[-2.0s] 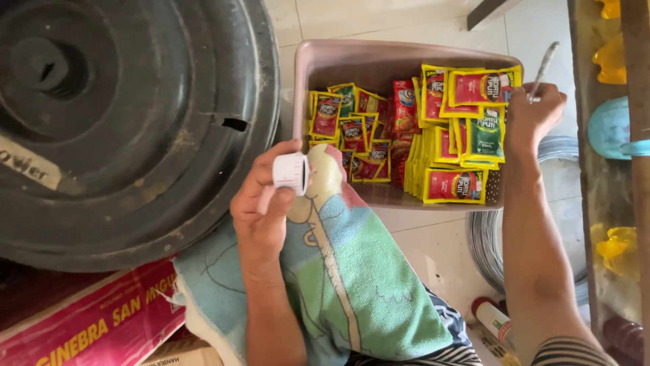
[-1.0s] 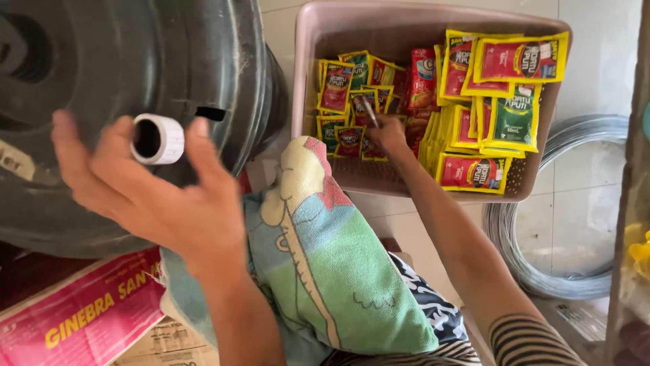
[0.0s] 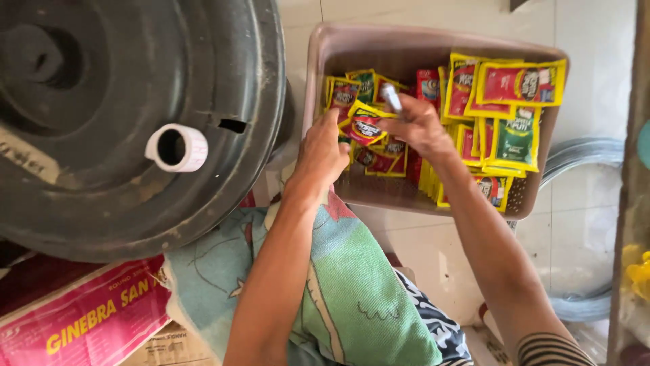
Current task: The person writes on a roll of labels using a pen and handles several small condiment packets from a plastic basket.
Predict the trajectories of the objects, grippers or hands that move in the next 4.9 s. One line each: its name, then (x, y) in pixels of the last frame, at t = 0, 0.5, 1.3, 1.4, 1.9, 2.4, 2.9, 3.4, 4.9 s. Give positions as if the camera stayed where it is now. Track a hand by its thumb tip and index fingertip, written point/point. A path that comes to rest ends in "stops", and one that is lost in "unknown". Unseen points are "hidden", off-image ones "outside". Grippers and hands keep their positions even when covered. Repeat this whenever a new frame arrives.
white label roll: (179, 148) (179, 148) (170, 141) (196, 124) (230, 148) (292, 174) (308, 170) (269, 194) outside
clear ballpoint pen: (392, 100) (475, 80) (164, 172) (191, 162) (246, 235) (349, 291) (369, 257) (467, 297) hidden
yellow and red Datu Puti soy sauce packet: (368, 125) (390, 153) (82, 188) (104, 172) (66, 180) stops
left hand: (339, 144)/(338, 115) (371, 154)/(358, 147) (93, 202)/(92, 204) (114, 189)/(107, 186) (183, 214)/(138, 160) (247, 209)/(228, 190) (238, 249)/(186, 207) (251, 267)/(207, 242) unknown
right hand: (380, 126)/(387, 117) (417, 120)/(430, 104) (176, 183)/(130, 149) (195, 172)/(168, 155) (282, 203)/(217, 186) (283, 249)/(287, 209) (299, 228)/(290, 208) (329, 236)/(327, 206) outside

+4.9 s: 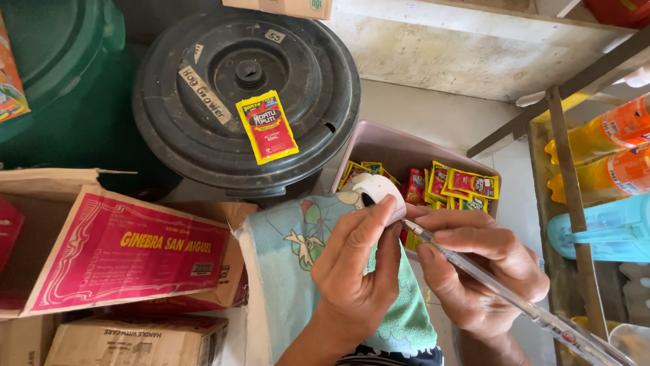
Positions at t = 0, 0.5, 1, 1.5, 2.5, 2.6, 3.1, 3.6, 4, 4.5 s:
clear ballpoint pen: (518, 300) (517, 296) (508, 289) (507, 289) (553, 258) (545, 243) (532, 234) (482, 247) (452, 235) (423, 235)
right hand: (425, 243)/(443, 234) (425, 237)/(442, 230) (414, 232)/(434, 226) (416, 232)/(437, 226) (527, 222)/(475, 213) (521, 202)/(474, 201) (560, 216)/(478, 205) (418, 207)/(420, 194) (394, 221)/(404, 198) (393, 219)/(398, 200)

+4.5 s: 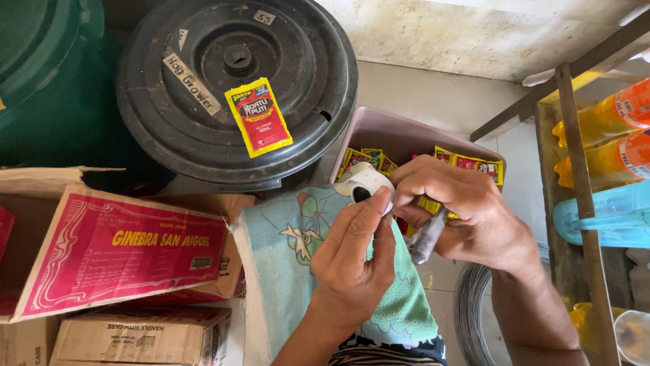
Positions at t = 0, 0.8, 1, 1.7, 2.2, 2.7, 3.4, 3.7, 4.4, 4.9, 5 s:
white label roll: (371, 190) (362, 188) (360, 187) (357, 186) (355, 186) (362, 186) (354, 186) (355, 187) (357, 186) (363, 190) (364, 190)
clear ballpoint pen: (429, 234) (441, 227) (434, 239) (428, 243) (426, 236) (442, 228) (414, 248) (417, 249) (420, 257) (456, 240) (453, 250)
left hand: (386, 217)/(383, 188) (378, 212)/(371, 184) (376, 211)/(372, 184) (375, 211)/(370, 184) (371, 209)/(366, 185) (375, 211)/(373, 184) (370, 210)/(368, 190) (371, 214)/(367, 191) (376, 212)/(371, 190) (379, 218)/(368, 193) (379, 217)/(368, 192)
right hand: (397, 216)/(402, 197) (388, 211)/(403, 188) (388, 211)/(393, 190) (382, 208)/(388, 188) (379, 209)/(390, 194) (386, 209)/(394, 189) (381, 202)/(393, 189) (380, 207)/(392, 193) (383, 201)/(396, 191) (397, 205)/(403, 194) (396, 204)/(403, 192)

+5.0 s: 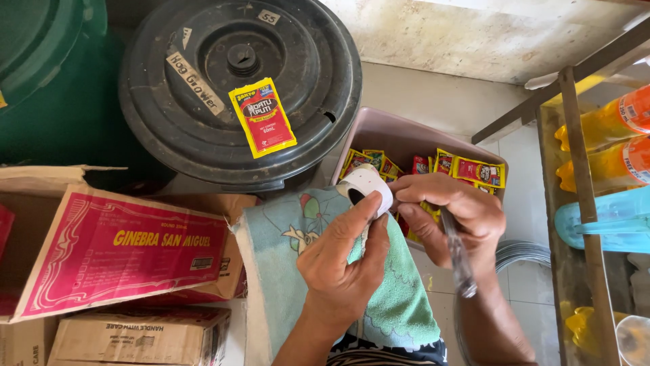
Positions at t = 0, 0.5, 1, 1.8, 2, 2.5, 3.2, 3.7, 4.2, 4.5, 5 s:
white label roll: (368, 191) (363, 186) (370, 189) (401, 210) (413, 204) (423, 190) (422, 190) (419, 190) (416, 194) (421, 193) (415, 192)
clear ballpoint pen: (457, 252) (392, 263) (406, 270) (462, 189) (484, 179) (511, 200) (512, 226) (515, 224) (512, 231) (518, 225) (507, 229)
left hand: (383, 218)/(372, 193) (387, 224)/(377, 190) (381, 217)/(375, 193) (385, 225)/(400, 195) (391, 205)/(396, 188) (402, 215)/(402, 197) (408, 215)/(399, 196) (399, 211)/(400, 198) (396, 213)/(397, 194) (398, 215)/(403, 199) (398, 213)/(396, 190)
right hand: (400, 205)/(407, 193) (395, 201)/(402, 184) (406, 196)/(407, 189) (424, 224)/(402, 201) (430, 222)/(424, 213) (428, 212)/(434, 194) (418, 220)/(431, 196) (417, 221)/(433, 195) (413, 226)/(428, 201) (420, 225)/(435, 200) (411, 224)/(425, 201)

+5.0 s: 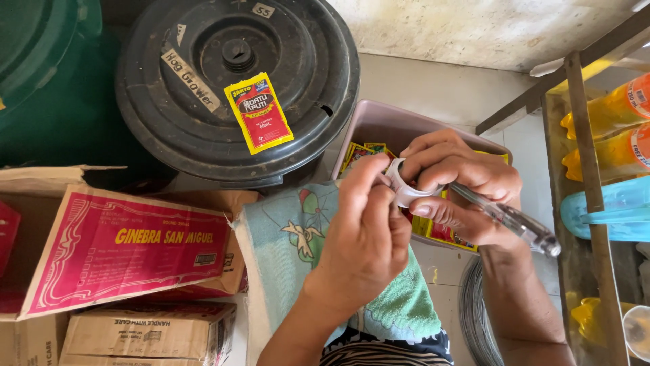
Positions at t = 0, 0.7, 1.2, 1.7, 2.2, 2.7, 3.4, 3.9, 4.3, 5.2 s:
white label roll: (411, 183) (410, 186) (407, 184) (400, 202) (394, 177) (384, 185) (383, 196) stops
clear ballpoint pen: (505, 218) (503, 218) (502, 205) (492, 188) (540, 169) (517, 247) (466, 269) (456, 276) (458, 274) (404, 269)
left hand: (394, 204)/(392, 181) (388, 206)/(388, 196) (387, 204)/(386, 196) (390, 228)/(392, 185) (388, 206)/(378, 194) (398, 224)/(377, 225) (398, 225)/(378, 193) (396, 219)/(375, 196) (396, 221)/(374, 200) (388, 215)/(382, 191)
right hand: (407, 215)/(422, 191) (408, 220)/(420, 194) (414, 214)/(418, 191) (417, 213)/(417, 200) (444, 156)/(445, 152) (408, 218)/(421, 198) (403, 226)/(414, 195) (404, 215)/(415, 199) (401, 213)/(418, 187) (410, 191)/(416, 184)

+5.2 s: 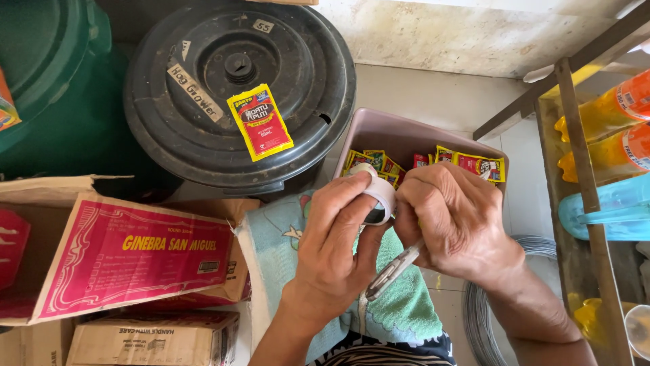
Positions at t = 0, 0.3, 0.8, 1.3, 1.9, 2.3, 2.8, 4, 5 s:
white label roll: (377, 200) (381, 202) (369, 202) (297, 200) (219, 131) (235, 128) hidden hidden hidden
clear ballpoint pen: (396, 269) (411, 280) (462, 234) (339, 142) (279, 99) (269, 101) (268, 109) (266, 109) (264, 99)
small white price sticker: hidden hidden (401, 199) (313, 151) (271, 109) (270, 106) (271, 113) stops
left hand: (381, 218)/(373, 194) (389, 221)/(377, 195) (384, 223)/(363, 197) (302, 202)/(300, 183) (230, 109)/(229, 113) (243, 109)/(239, 104) (255, 122)/(251, 108) (262, 136)/(263, 109) (263, 137)/(261, 112)
right hand: (401, 195)/(405, 187) (413, 198)/(417, 196) (415, 195)/(415, 191) (331, 153)/(327, 144) (285, 108)/(280, 104) (282, 102)/(279, 98) (282, 106)/(281, 104) (283, 107)/(284, 103) (280, 106)/(279, 93)

